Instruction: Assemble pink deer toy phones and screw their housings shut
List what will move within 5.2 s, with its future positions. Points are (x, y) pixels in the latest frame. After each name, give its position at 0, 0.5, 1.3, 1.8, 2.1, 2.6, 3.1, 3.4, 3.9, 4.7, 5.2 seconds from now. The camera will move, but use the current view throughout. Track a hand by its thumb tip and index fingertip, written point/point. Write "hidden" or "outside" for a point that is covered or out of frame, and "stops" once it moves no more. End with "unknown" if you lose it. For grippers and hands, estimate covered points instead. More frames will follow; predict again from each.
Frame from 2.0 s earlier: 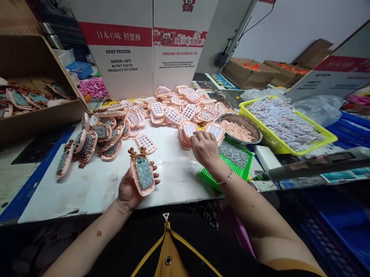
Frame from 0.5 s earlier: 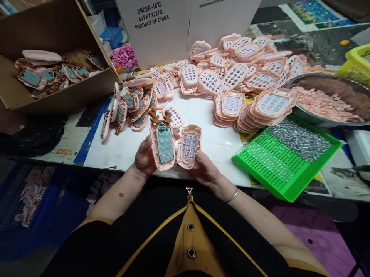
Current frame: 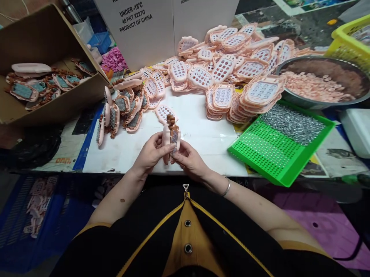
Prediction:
pink deer phone housing with antlers and circuit board: (168, 143) (174, 141) (171, 148) (178, 149) (188, 139) (186, 138) (183, 149) (167, 140) (171, 140) (189, 145) (227, 165)
pink keypad front shell: (176, 144) (180, 143) (175, 152) (184, 148) (189, 145) (190, 144) (175, 146) (164, 147) (167, 146) hidden hidden
dark electric screwdriver: (357, 179) (357, 179) (357, 179) (357, 179) (357, 179) (357, 179) (357, 179) (357, 179) (357, 179) (357, 179) outside
left hand: (177, 145)/(172, 136) (184, 150)/(179, 136) (174, 149)/(170, 140) (185, 150)/(182, 138) (185, 147)/(183, 137) (184, 148)/(180, 140) (188, 149)/(185, 142) (148, 126)/(162, 127) (152, 125)/(169, 123) (189, 129)/(196, 130) (238, 156)/(242, 156)
right hand: (171, 155)/(170, 142) (173, 157)/(172, 142) (176, 159)/(170, 148) (180, 154)/(179, 147) (191, 145)/(187, 140) (194, 138)/(186, 138) (182, 156)/(179, 147) (175, 161)/(175, 137) (171, 159)/(171, 140) (230, 154)/(226, 143) outside

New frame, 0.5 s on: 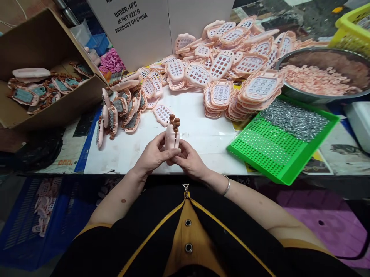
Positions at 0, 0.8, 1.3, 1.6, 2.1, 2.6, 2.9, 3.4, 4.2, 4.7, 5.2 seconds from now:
pink deer phone housing with antlers and circuit board: (171, 142) (168, 148) (175, 149) (185, 139) (184, 138) (180, 149) (164, 140) (167, 140) (187, 145) (225, 164) (226, 163)
pink keypad front shell: (177, 143) (172, 153) (181, 148) (186, 145) (187, 144) (172, 146) (161, 147) (164, 146) hidden hidden hidden
left hand: (181, 150)/(177, 136) (170, 149)/(166, 141) (181, 150)/(178, 138) (182, 147)/(180, 137) (181, 148)/(178, 140) (185, 149)/(182, 142) (143, 128)/(158, 127) (148, 126)/(165, 123) (186, 129)/(193, 129) (236, 155)/(241, 155) (240, 155)/(240, 155)
right hand: (170, 157)/(170, 142) (173, 159)/(167, 149) (177, 155)/(176, 147) (188, 145)/(184, 140) (191, 138)/(184, 137) (179, 156)/(177, 147) (171, 161)/(172, 137) (168, 160)/(168, 140) (227, 153)/(222, 142) outside (313, 145)/(306, 129)

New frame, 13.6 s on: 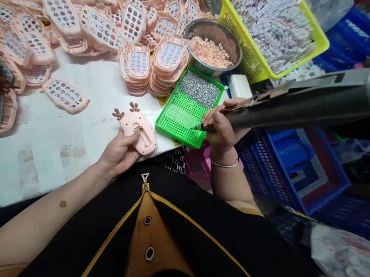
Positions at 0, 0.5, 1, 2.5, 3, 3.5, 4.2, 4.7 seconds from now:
pink deer phone housing with antlers and circuit board: (138, 132) (138, 132) (136, 133) (134, 138) (59, 127) (66, 162) (72, 172) outside
pink keypad front shell: hidden hidden hidden hidden (52, 131) (51, 179) hidden hidden
dark electric screwdriver: (286, 106) (266, 129) (212, 139) (198, 146) (242, 178) hidden hidden hidden
left hand: (143, 131)/(138, 116) (142, 129)/(134, 116) (143, 130)/(134, 120) (146, 133)/(137, 122) (9, 102)/(64, 111) (10, 181)/(60, 143) (65, 192)/(75, 159) outside
right hand: (212, 113)/(224, 103) (220, 128)/(216, 127) (151, 155)/(162, 147) (139, 172)/(151, 153) (193, 168)/(186, 125) (130, 183)/(126, 150) (87, 188)/(94, 170) (90, 181)/(98, 166)

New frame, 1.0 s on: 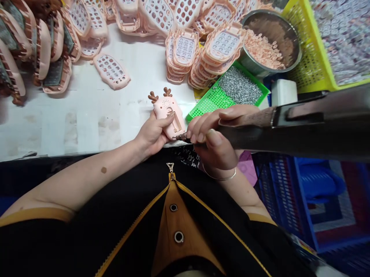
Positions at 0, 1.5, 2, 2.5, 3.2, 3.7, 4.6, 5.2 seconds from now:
pink deer phone housing with antlers and circuit board: (169, 117) (169, 120) (111, 93) (121, 124) (117, 136) outside hidden hidden
pink keypad front shell: hidden hidden (105, 96) (113, 134) hidden hidden hidden hidden
dark electric screwdriver: (283, 129) (272, 131) (324, 172) hidden hidden hidden hidden hidden
pink deer phone housing with antlers and circuit board: hidden hidden outside outside outside outside outside (101, 121)
left hand: (176, 115)/(169, 104) (179, 119)/(171, 107) (79, 60)/(120, 78) (94, 123)/(122, 104) (114, 151)/(121, 126) outside outside (46, 101)/(111, 95)
right hand: (205, 133)/(208, 132) (190, 147)/(199, 133) (257, 153)/(279, 102) (175, 157)/(183, 123) (123, 155)/(127, 142) (120, 151)/(125, 141) (99, 145)/(111, 144) (93, 118)/(112, 120)

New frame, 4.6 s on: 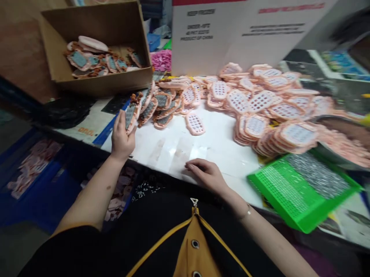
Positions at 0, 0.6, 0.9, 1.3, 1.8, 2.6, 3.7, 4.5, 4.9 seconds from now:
pink deer phone housing with antlers and circuit board: (132, 116) (195, 150) (187, 145) (181, 144) (172, 141) (179, 148) (192, 153) (196, 153) (197, 151)
pink keypad front shell: (255, 126) (255, 126) (257, 120) (257, 123) (199, 138) (195, 156) (199, 155) (201, 157) (202, 155)
left hand: (137, 127)/(126, 109) (186, 133)/(203, 136) (177, 126)/(196, 134) (173, 128)/(190, 133) (164, 125)/(183, 131) (175, 131)/(188, 133) (209, 158)/(195, 140) (210, 166)/(202, 141) (209, 165)/(199, 142)
right hand: (186, 165)/(185, 166) (204, 150)/(200, 152) (243, 132)/(240, 138) (253, 129)/(249, 139) (210, 160)/(201, 155) (210, 153)/(188, 153) (194, 169)/(190, 156) (192, 173)/(191, 154) (193, 172)/(192, 156)

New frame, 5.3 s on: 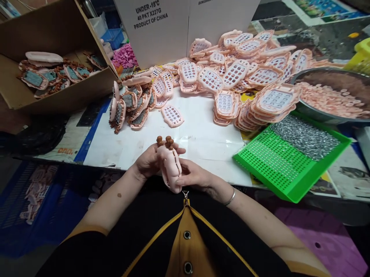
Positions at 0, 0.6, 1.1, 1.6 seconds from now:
pink deer phone housing with antlers and circuit board: (169, 167) (172, 150) (182, 149) (189, 143)
pink keypad front shell: (176, 165) (173, 156) (184, 156) (191, 150)
left hand: (165, 153)/(176, 146) (169, 151)/(169, 140) (181, 154)/(180, 140) (183, 156)/(181, 144)
right hand: (177, 182)/(165, 170) (179, 160)/(173, 154) (180, 158)/(177, 149) (193, 148)/(185, 144)

